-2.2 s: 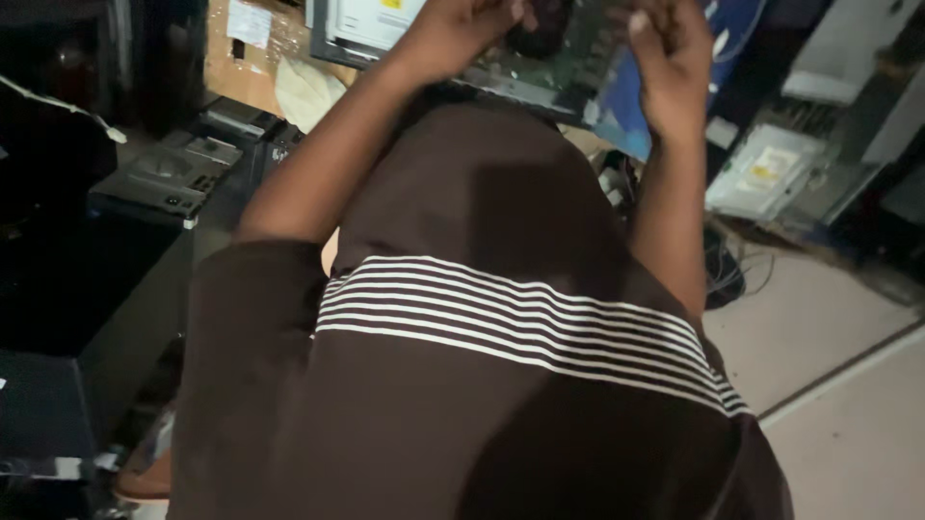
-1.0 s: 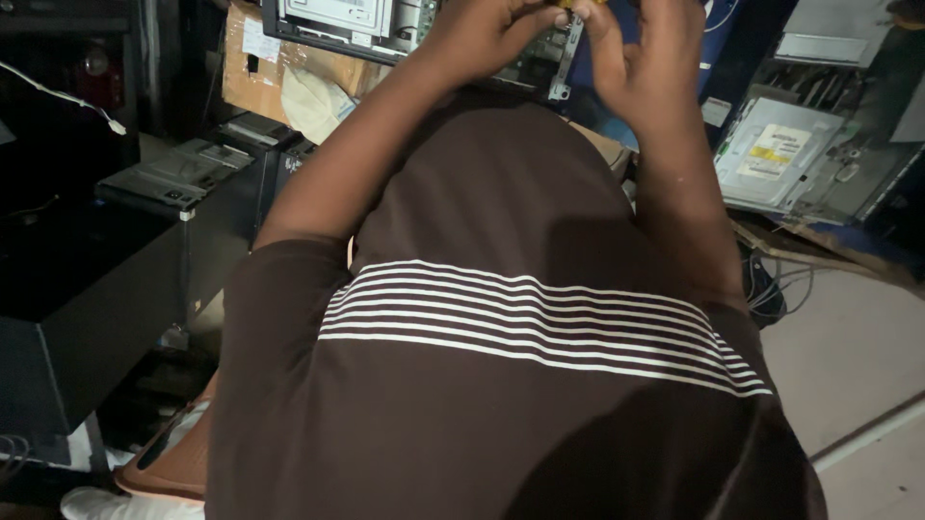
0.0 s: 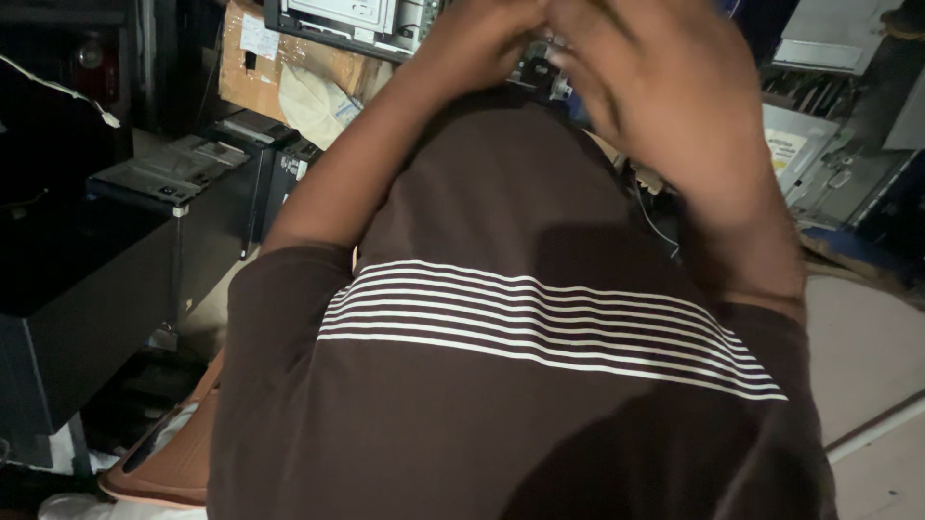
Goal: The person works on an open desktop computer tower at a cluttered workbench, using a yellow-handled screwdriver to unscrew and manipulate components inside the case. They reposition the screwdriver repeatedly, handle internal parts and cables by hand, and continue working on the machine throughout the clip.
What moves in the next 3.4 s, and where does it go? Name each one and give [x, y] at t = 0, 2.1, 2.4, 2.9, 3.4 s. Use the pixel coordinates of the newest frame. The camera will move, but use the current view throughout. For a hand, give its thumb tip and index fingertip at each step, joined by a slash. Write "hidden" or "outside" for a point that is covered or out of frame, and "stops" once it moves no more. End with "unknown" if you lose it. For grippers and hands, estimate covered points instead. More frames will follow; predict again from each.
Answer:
left hand: [532, 39]/[555, 18] outside outside outside outside
right hand: [575, 58]/[609, 19] outside outside outside outside

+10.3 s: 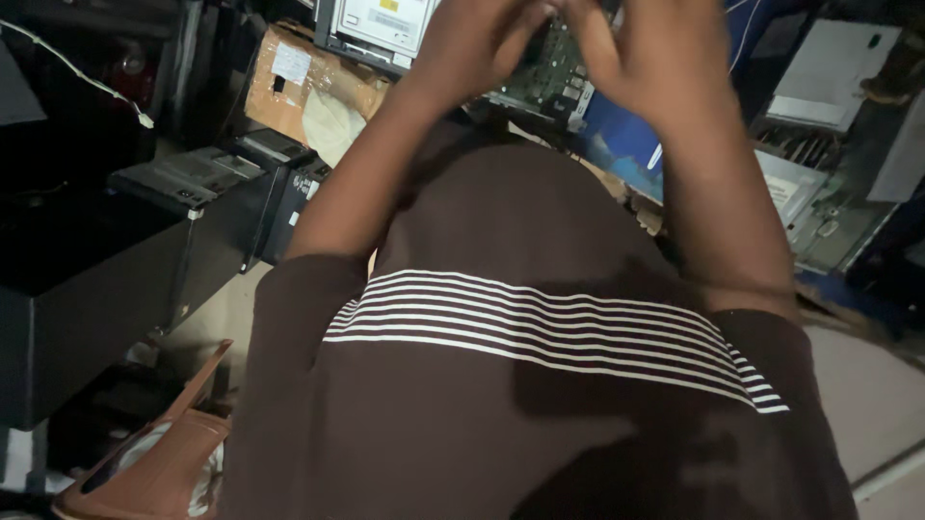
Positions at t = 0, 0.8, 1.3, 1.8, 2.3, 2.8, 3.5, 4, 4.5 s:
yellow-handled screwdriver: hidden [617, 30] [623, 36] [572, 61] [557, 69] [594, 33] [520, 38] [527, 15] [542, 24]
left hand: [537, 16]/[541, 3] [580, 59]/[595, 31] [594, 58]/[603, 26] [592, 65]/[598, 42] [585, 75]/[584, 39] [584, 62]/[586, 28] [508, 64]/[510, 19] [512, 46]/[516, 3] [521, 63]/[521, 23]
right hand: [590, 16]/outside [604, 52]/[627, 22] [603, 45]/[634, 21] unknown

